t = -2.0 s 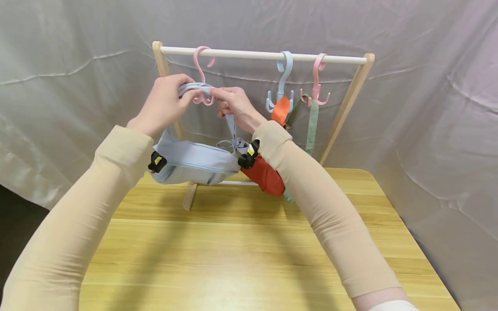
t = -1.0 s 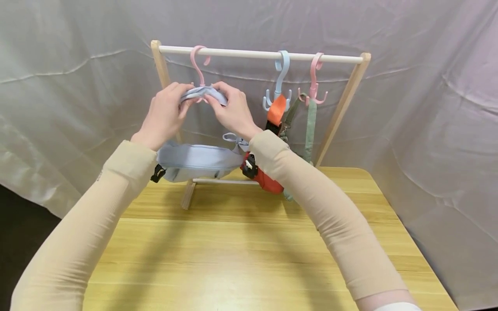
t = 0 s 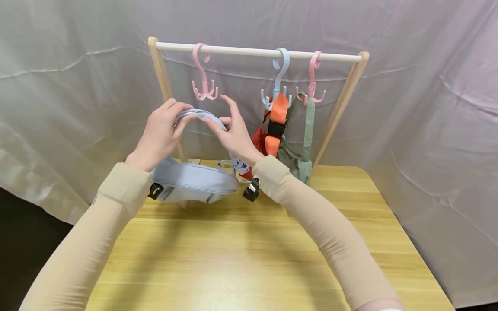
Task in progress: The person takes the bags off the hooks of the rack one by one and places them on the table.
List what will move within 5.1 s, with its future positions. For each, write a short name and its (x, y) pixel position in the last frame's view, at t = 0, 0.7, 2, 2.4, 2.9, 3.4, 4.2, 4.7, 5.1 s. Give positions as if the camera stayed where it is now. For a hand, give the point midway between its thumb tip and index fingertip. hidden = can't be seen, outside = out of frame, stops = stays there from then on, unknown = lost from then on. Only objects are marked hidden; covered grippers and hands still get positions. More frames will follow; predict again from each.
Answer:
light blue shoulder bag: (193, 181) (194, 187) (186, 205) (184, 213) (187, 210) (192, 203) (190, 206) (189, 207) (188, 210)
left hand: (196, 114) (196, 118) (181, 123) (170, 143) (177, 178) (174, 195) (158, 191) (150, 188) (149, 186)
right hand: (214, 108) (223, 153) (215, 191) (217, 194) (218, 192) (221, 186) (215, 184) (219, 178) (220, 183)

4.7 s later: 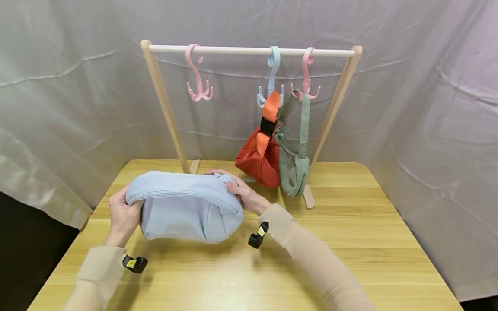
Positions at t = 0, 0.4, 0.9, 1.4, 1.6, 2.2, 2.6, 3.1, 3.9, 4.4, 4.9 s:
light blue shoulder bag: (187, 207) (187, 210) (185, 215) (178, 225) (174, 229) (167, 233) (167, 234) (166, 233) (160, 231) (160, 233) (156, 236)
left hand: (148, 189) (147, 187) (149, 193) (147, 207) (145, 211) (140, 215) (137, 215) (135, 214) (127, 208) (125, 210) (126, 203)
right hand: (217, 178) (217, 183) (216, 186) (211, 196) (209, 201) (208, 206) (217, 211) (209, 224) (201, 223) (201, 224) (202, 215)

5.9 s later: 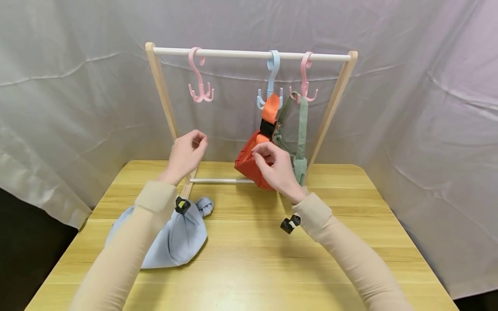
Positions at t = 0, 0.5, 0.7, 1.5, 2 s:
red waist bag with orange strap: (258, 160) (258, 160) (258, 160) (265, 166) (256, 171)
left hand: (208, 139) (237, 123) (251, 118) (274, 118) (271, 125)
right hand: (255, 153) (277, 135) (283, 133) (292, 127) (291, 125)

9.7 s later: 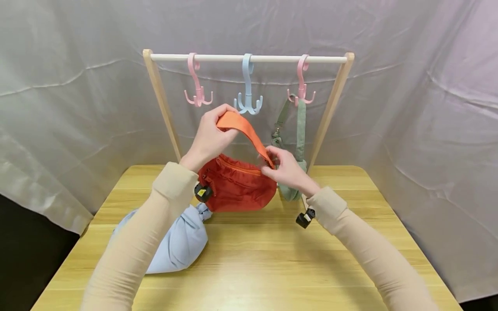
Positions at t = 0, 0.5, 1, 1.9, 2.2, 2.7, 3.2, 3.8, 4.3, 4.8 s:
red waist bag with orange strap: (239, 184) (236, 188) (238, 188) (249, 183) (248, 180) (247, 181) (247, 183) (246, 190) (249, 201) (252, 224)
left hand: (241, 122) (234, 126) (226, 149) (217, 170) (212, 172) (215, 181) (216, 184) (218, 187) (217, 193) (223, 209)
right hand: (262, 164) (262, 177) (273, 168) (285, 160) (287, 157) (286, 158) (285, 161) (283, 168) (278, 180) (286, 198)

